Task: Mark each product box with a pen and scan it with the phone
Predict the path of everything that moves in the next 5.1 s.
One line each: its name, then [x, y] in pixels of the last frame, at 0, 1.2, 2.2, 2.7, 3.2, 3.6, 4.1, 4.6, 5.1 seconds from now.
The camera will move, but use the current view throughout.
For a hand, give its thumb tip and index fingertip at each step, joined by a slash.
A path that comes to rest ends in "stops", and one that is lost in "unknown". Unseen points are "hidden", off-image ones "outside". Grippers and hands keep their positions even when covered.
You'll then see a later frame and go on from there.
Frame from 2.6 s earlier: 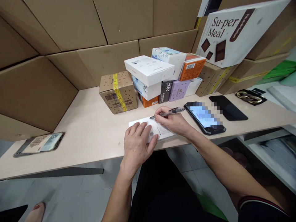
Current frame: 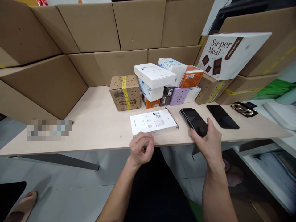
white power bank box: [153, 122] [153, 122] [153, 122] [153, 122] [154, 122] [130, 132] [92, 114] [102, 105] [102, 105]
rugged black smartphone: [195, 122] [164, 130] [163, 129] [164, 129] [195, 120] [194, 120] [195, 120] [197, 121] [197, 121]
left hand: [151, 140]/[154, 143] [153, 124]/[165, 131] [155, 122]/[164, 130] [154, 122]/[166, 128] [147, 136]/[144, 117] [122, 148]/[119, 130] [103, 119]/[87, 117] [124, 108]/[107, 93] [140, 92]/[129, 84]
right hand: [191, 129]/[207, 118] [162, 143]/[174, 128] [161, 143]/[174, 127] [161, 143]/[174, 128] [189, 128]/[204, 116] [190, 127]/[200, 117] [189, 126]/[198, 117] [175, 130]/[175, 124] [177, 130]/[176, 126]

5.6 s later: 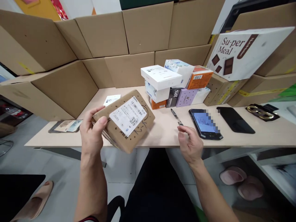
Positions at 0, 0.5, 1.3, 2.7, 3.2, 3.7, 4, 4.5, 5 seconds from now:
black and clear pen: [177, 118] [177, 118] [177, 118] [177, 118] [177, 118] [176, 116] [180, 113] [194, 112] [192, 105]
dotted cardboard box with yellow tape: [125, 121] [149, 123] [139, 122] [146, 116] stops
left hand: [105, 117]/[104, 108] [119, 107]/[132, 106] [104, 127]/[123, 119] [142, 134]/[122, 117] [148, 126]/[145, 116] [148, 126]/[144, 117] [148, 125]/[145, 116] [153, 126]/[148, 115] [152, 125]/[148, 115]
right hand: [180, 133]/[178, 127] [166, 134]/[167, 124] [161, 147]/[167, 120] [161, 131]/[163, 120] [162, 132]/[163, 120] [177, 118]/[176, 115] [182, 117]/[177, 111] [186, 117]/[192, 105] [185, 97]/[176, 98]

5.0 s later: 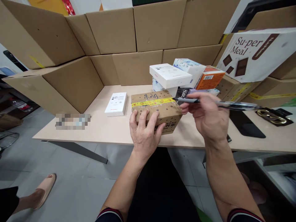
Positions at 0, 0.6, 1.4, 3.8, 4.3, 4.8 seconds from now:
black and clear pen: [214, 103] [199, 98] [196, 99] [178, 127] stops
rugged black smartphone: [215, 125] [215, 125] [215, 125] [210, 135] [203, 139] [197, 131]
right hand: [200, 96]/[190, 97] [172, 102]/[171, 110] [170, 104]/[171, 111] [206, 144]/[230, 131] [194, 157]/[229, 134] [190, 150]/[222, 124]

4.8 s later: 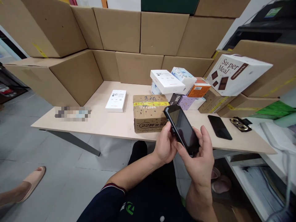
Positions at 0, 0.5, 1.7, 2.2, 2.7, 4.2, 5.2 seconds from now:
rugged black smartphone: [182, 130] [175, 129] [170, 125] [186, 127] [196, 129] [194, 125] [196, 125]
dotted cardboard box with yellow tape: [151, 113] [151, 113] [151, 113] [151, 113] [154, 113] [129, 93] [129, 92]
white power bank box: [167, 81] [167, 81] [167, 81] [167, 81] [167, 81] [167, 81] [153, 129]
left hand: [170, 121]/[183, 120] [164, 118]/[179, 116] [159, 115]/[175, 113] [172, 133]/[174, 118] [155, 123]/[155, 110] [151, 89]/[150, 82] [140, 113]/[140, 113]
right hand: [177, 144]/[201, 127] [169, 139]/[194, 123] [163, 136]/[190, 121] unknown

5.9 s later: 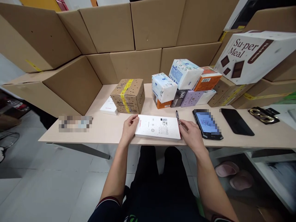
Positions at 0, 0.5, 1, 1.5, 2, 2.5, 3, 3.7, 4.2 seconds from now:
black and clear pen: [178, 119] [181, 120] [184, 119] [188, 117] [187, 117] [181, 119] [193, 117] [203, 112] [202, 114]
white power bank box: [158, 127] [157, 126] [157, 122] [163, 119] [162, 124] [160, 124] [162, 124] stops
left hand: [139, 117]/[139, 116] [139, 118]/[137, 115] [137, 116]/[134, 110] [141, 123]/[138, 112] [142, 125]/[144, 121] [144, 121]/[139, 113] [144, 122]/[139, 110] [145, 127]/[144, 120] [146, 127]/[145, 119]
right hand: [180, 125]/[179, 120] [184, 124]/[184, 115] unknown

